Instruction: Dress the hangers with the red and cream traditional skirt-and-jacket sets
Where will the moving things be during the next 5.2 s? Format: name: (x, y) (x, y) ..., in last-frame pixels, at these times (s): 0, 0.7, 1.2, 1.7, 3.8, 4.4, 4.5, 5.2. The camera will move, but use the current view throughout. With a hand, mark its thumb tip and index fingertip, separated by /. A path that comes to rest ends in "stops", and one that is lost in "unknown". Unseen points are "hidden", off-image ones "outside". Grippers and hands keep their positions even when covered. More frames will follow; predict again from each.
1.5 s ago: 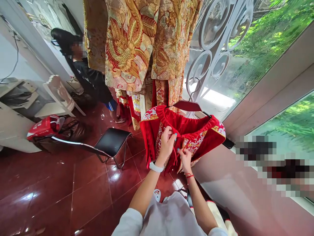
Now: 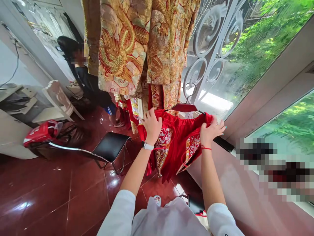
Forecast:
red embroidered skirt: (177, 141) (171, 168) (169, 187) (172, 195) (170, 152) (176, 151) (176, 151) (180, 152)
left hand: (158, 118)/(155, 110) (143, 160)/(147, 157) (149, 182)/(148, 172) (156, 185)/(156, 180) (139, 130)/(143, 125) (164, 118)/(163, 117) (165, 115)/(163, 116) (160, 115)/(163, 115)
right hand: (207, 125)/(215, 117) (193, 167)/(193, 167) (183, 177)/(184, 181) (184, 192)/(185, 198) (212, 132)/(215, 117) (207, 137)/(207, 121) (206, 137)/(207, 121) (223, 146)/(213, 139)

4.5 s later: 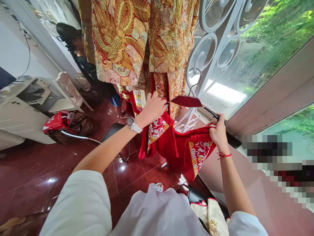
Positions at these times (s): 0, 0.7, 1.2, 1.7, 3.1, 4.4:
red embroidered skirt: (177, 144) (181, 145) (185, 141) (182, 138) (183, 137) (177, 136)
left hand: (166, 107)/(165, 108) (162, 106)/(164, 107) (162, 109)/(168, 107) (167, 113)/(170, 105) (171, 110)/(173, 102) (165, 159)/(165, 160)
right hand: (210, 131)/(212, 114) (229, 141)/(218, 134) (238, 109)/(226, 103) (206, 128)/(204, 109) (168, 149)/(166, 148) (178, 141)/(175, 143)

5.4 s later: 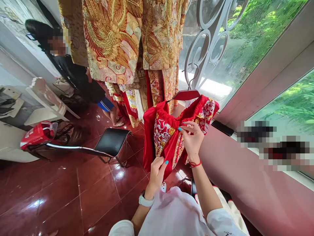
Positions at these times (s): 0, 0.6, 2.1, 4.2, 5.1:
left hand: (167, 160)/(164, 170) (151, 112)/(151, 109) (155, 106)/(156, 104) (139, 114)/(138, 111) (183, 129)/(181, 130)
right hand: (181, 129)/(183, 125) (207, 118)/(210, 118) (202, 119)/(205, 102) (213, 119)/(214, 105) (182, 125)/(181, 127)

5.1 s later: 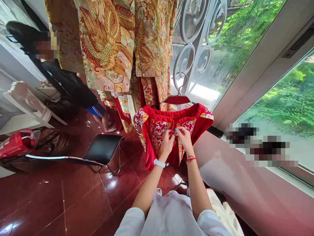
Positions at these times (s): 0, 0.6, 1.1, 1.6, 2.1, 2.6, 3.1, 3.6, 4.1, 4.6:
red embroidered skirt: (171, 130) (168, 135) (169, 141) (170, 143) (170, 139) (170, 140) (171, 141) (174, 145) (173, 142) (172, 139)
left hand: (177, 133)/(174, 134) (179, 165)/(177, 178) (168, 179)/(168, 194) (179, 190)/(175, 207) (179, 172)/(179, 176) (173, 159)/(171, 168) (167, 174)/(167, 182) (172, 205)/(168, 221) (174, 156)/(172, 148) unknown
right hand: (176, 129)/(175, 130) (166, 129)/(168, 135) (167, 124)/(169, 127) unknown

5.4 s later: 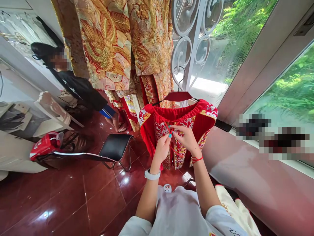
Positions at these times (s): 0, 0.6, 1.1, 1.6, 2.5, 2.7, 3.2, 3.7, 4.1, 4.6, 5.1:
left hand: (173, 134)/(173, 142) (176, 134)/(177, 141) (172, 134)/(175, 138) (162, 147)/(158, 153) (178, 125)/(184, 123) (179, 126)/(184, 129) (176, 132)/(179, 125) (140, 136)/(139, 132) (122, 139)/(119, 137) (110, 141)/(103, 141) (115, 142)/(112, 141)
right hand: (173, 132)/(167, 129) (174, 134)/(171, 131) (174, 132)/(172, 129) (178, 130)/(177, 129) (184, 132)/(184, 133) (183, 131)/(182, 133) (179, 132)/(178, 133) (182, 135)/(181, 135) (181, 132)/(181, 129) (189, 120)/(191, 112) (190, 126)/(189, 122)

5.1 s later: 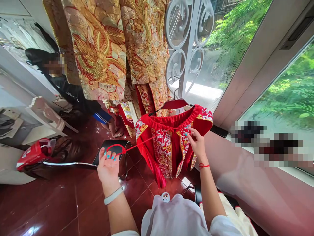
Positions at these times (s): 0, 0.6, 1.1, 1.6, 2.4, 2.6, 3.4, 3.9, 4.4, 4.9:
left hand: (109, 153)/(106, 151) (150, 167)/(149, 172) (162, 146)/(157, 136) (163, 129)/(157, 136) (165, 134)/(166, 129) (168, 134)/(170, 125) (172, 133)/(177, 127) (173, 132)/(175, 129) (167, 130)/(167, 129) (165, 130)/(164, 132)
right hand: (187, 134)/(186, 130) (185, 129)/(181, 121) (182, 132)/(180, 132) (183, 131)/(179, 123) (187, 126)/(184, 127) (182, 121)/(180, 124) (173, 130)/(173, 132) (175, 128)/(174, 130) (184, 125)/(183, 128) (181, 133)/(185, 138)

